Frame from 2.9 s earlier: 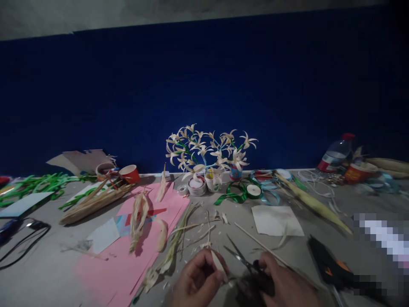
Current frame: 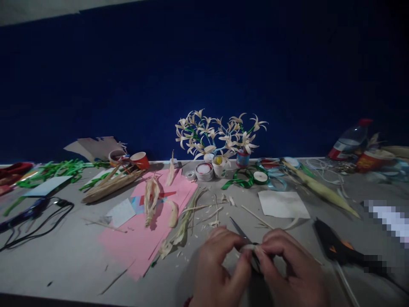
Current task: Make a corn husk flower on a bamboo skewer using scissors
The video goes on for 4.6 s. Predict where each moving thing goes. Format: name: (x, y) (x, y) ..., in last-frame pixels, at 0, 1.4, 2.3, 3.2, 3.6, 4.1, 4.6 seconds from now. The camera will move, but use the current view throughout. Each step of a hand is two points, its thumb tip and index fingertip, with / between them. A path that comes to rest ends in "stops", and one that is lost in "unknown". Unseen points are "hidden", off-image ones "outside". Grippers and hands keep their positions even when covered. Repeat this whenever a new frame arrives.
small corn husk petal: (249, 248) (257, 244) (249, 248) (254, 250) (239, 249) (248, 246) (248, 256)
left hand: (243, 250)/(251, 254) (240, 247)/(247, 254) (240, 255)/(248, 265) (239, 254)/(248, 265) (234, 253)/(241, 264) stops
right hand: (260, 246)/(263, 262) (266, 246)/(268, 258) (271, 240)/(264, 235) (255, 258)/(252, 259) (270, 240)/(271, 248) (262, 241)/(261, 250) (254, 246)/(254, 258)

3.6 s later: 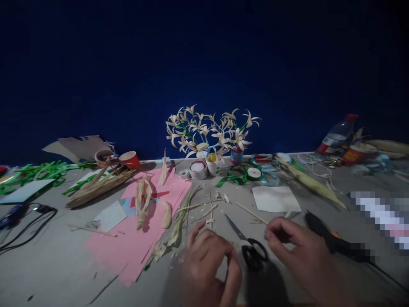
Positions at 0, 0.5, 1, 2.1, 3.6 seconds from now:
small corn husk petal: (235, 247) (243, 244) (243, 253) (244, 262) (256, 243)
left hand: (229, 251)/(236, 262) (228, 252)/(235, 263) (231, 250)/(238, 263) (237, 259)/(243, 274) (240, 258)/(242, 257)
right hand: (264, 236)/(266, 244) (257, 238)/(256, 247) (249, 243)/(249, 255) (244, 255)/(250, 258) (260, 231)/(269, 248)

